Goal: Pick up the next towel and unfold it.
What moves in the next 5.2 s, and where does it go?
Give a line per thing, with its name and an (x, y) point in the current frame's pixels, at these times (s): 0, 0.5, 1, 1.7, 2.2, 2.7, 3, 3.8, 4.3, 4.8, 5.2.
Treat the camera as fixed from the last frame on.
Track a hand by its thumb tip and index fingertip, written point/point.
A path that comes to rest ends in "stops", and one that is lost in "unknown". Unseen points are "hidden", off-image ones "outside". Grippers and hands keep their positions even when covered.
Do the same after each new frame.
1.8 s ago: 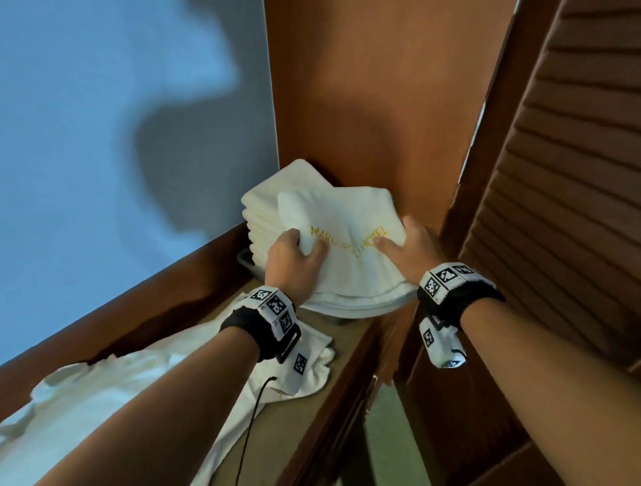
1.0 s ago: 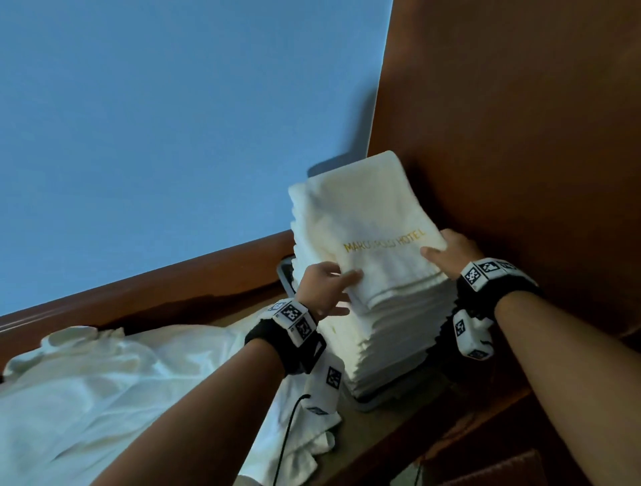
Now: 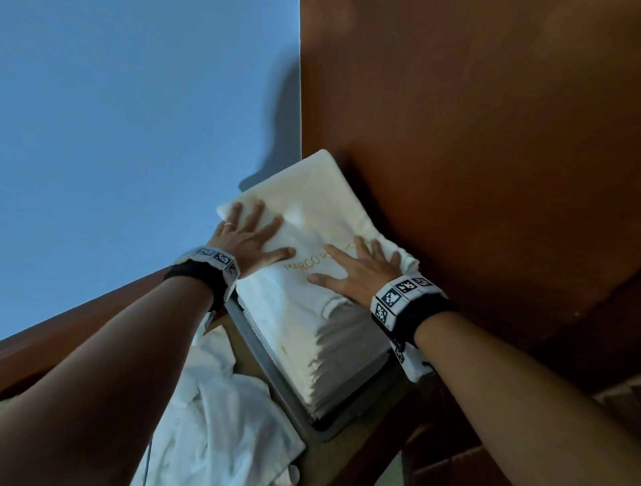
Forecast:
folded white towel with gold hotel lettering: (311, 230) (239, 291) hidden hidden hidden hidden hidden hidden hidden hidden hidden
large white towel: (190, 421) (190, 421) (190, 421) (190, 421) outside outside hidden hidden hidden hidden hidden
left hand: (295, 255)/(284, 224) (273, 257)/(268, 231) (14, 452)/(13, 435) outside outside unknown
right hand: (310, 277)/(328, 245) (318, 284)/(337, 256) (212, 383)/(225, 398) outside outside outside unknown

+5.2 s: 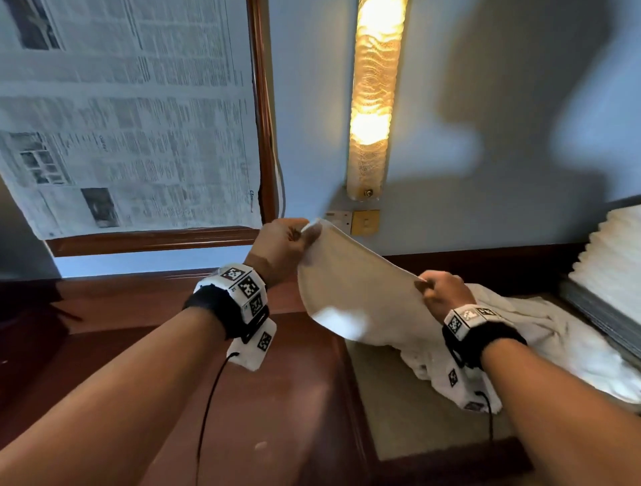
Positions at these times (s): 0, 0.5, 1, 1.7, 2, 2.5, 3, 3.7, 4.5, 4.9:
large white towel: (376, 306) (414, 301) (406, 289) (463, 293) (444, 294) (370, 353) outside outside outside outside
left hand: (322, 223)/(308, 248) (401, 204)/(410, 218) (386, 185)/(389, 206) (451, 191)/(454, 212) (441, 184)/(440, 208) (360, 242)/(363, 276) (181, 278)/(207, 322) (35, 354)/(10, 431) outside outside
right hand: (423, 287)/(416, 291) (421, 200)/(420, 210) (436, 279)/(441, 289) (462, 206)/(474, 224) (463, 275)/(467, 284) (400, 264)/(388, 269) (295, 401)/(300, 413) (124, 359)/(183, 380) (299, 427)/(292, 450) (167, 295)/(164, 304)

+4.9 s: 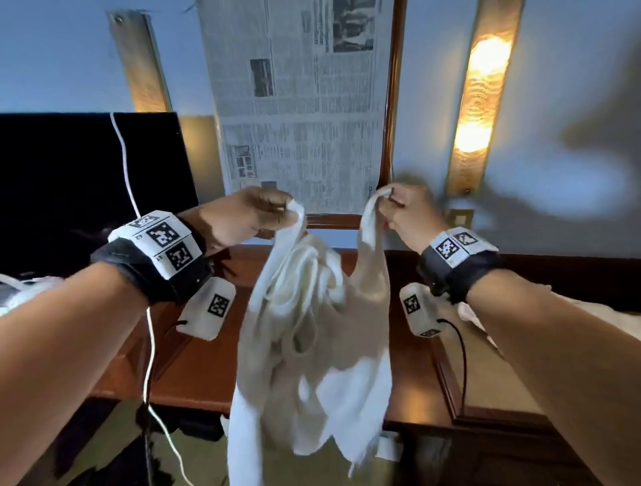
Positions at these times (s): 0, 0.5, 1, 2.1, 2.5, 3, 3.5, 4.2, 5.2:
large white towel: (316, 346) (326, 290) (338, 292) (339, 338) (338, 314) (349, 314) (353, 321) (324, 352) (372, 324)
left hand: (293, 219)/(295, 226) (299, 161)/(311, 164) (323, 165)/(326, 166) (341, 227)/(342, 238) (322, 203)/(324, 214) (326, 202)/(319, 216) (367, 243)/(363, 251) (300, 237)/(296, 247) (361, 282)/(360, 290)
right hand: (383, 204)/(379, 210) (314, 157)/(311, 157) (325, 160)/(324, 160) (350, 257)/(353, 271) (405, 335)/(403, 339) (427, 338)/(422, 337) (366, 254)/(367, 259) (461, 442)/(459, 449) (398, 207)/(394, 214)

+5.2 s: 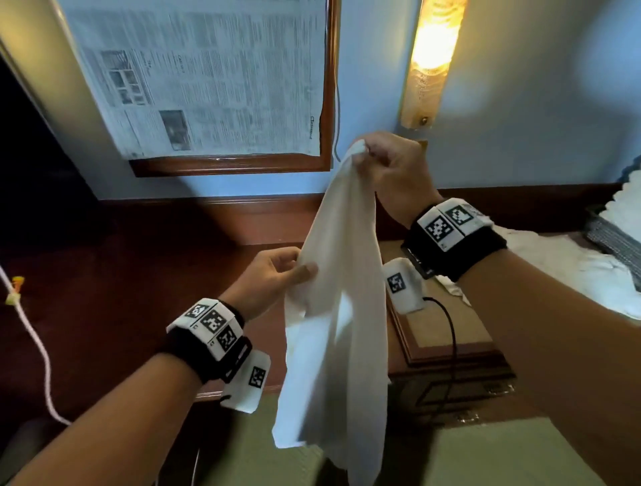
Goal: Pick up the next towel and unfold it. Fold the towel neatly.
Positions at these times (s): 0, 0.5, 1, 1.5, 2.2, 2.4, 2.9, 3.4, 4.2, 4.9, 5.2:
large white towel: (335, 321) (384, 326) (374, 309) (383, 287) (372, 299) (364, 314) (324, 357) (281, 414) (270, 368) (280, 292) (282, 314)
left hand: (317, 266)/(315, 271) (353, 256)/(351, 266) (329, 261)/(333, 262) (318, 314)/(312, 320) (311, 311)/(305, 323) (278, 321)/(269, 336) (176, 308)/(175, 308) (113, 377)/(116, 377) (74, 328)/(99, 313) (202, 224)/(210, 225) (245, 319)/(228, 302)
right hand: (361, 156)/(356, 165) (380, 231)/(376, 230) (375, 220)/(385, 229) (404, 170)/(422, 179) (393, 181)/(407, 196) (398, 197)/(392, 195) (400, 275)/(397, 279) (435, 351)/(434, 350) (432, 294)/(426, 278) (361, 237)/(368, 234) (339, 312)/(349, 296)

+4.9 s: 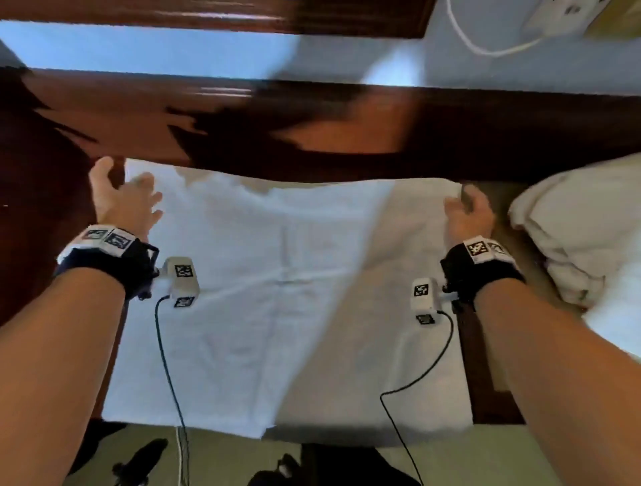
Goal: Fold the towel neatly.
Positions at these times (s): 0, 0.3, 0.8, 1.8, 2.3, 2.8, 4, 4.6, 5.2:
large white towel: (290, 301) (294, 305) (286, 286) (283, 280) (279, 283) (267, 298) (265, 301) stops
left hand: (139, 160)/(159, 158) (238, 309)/(215, 272) (235, 303)/(219, 265) (239, 296)/(224, 260) (233, 345)/(213, 304) (242, 404)/(231, 361) (242, 405)/(230, 358) (241, 412)/(228, 360) (247, 429)/(227, 361)
right hand: (448, 201)/(460, 190) (380, 311)/(399, 281) (374, 294)/(392, 265) (363, 297)/(381, 266) (368, 336)/(386, 303) (449, 410)/(455, 407) (405, 425)/(419, 401) (348, 357)/(350, 356) (365, 434)/(377, 381)

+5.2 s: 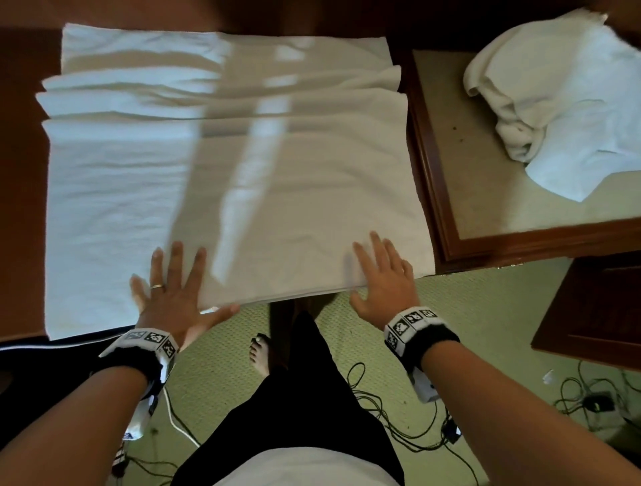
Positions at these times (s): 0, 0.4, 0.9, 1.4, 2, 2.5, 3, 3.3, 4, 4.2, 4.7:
large white towel: (232, 180) (245, 183) (251, 191) (251, 179) (249, 156) (249, 171) (243, 173) (246, 174) (252, 173) (252, 173) (253, 185)
left hand: (236, 307)/(200, 250) (171, 353)/(192, 295) (115, 324)/(119, 335) (61, 217)/(67, 227) (125, 174)/(112, 135) (202, 253)/(175, 217) (232, 248)/(207, 209) (264, 257)/(250, 214) (148, 148)/(134, 157) (159, 98)/(149, 103) (154, 85)/(157, 54)
right hand: (353, 291)/(359, 242) (390, 294)/(359, 265) (395, 280)/(391, 279) (409, 180)/(396, 186) (373, 153)/(374, 130) (328, 223)/(339, 193) (358, 207)/(367, 178) (318, 216)/(323, 183) (326, 154)/(333, 154) (336, 110)/(337, 108) (353, 81)/(339, 54)

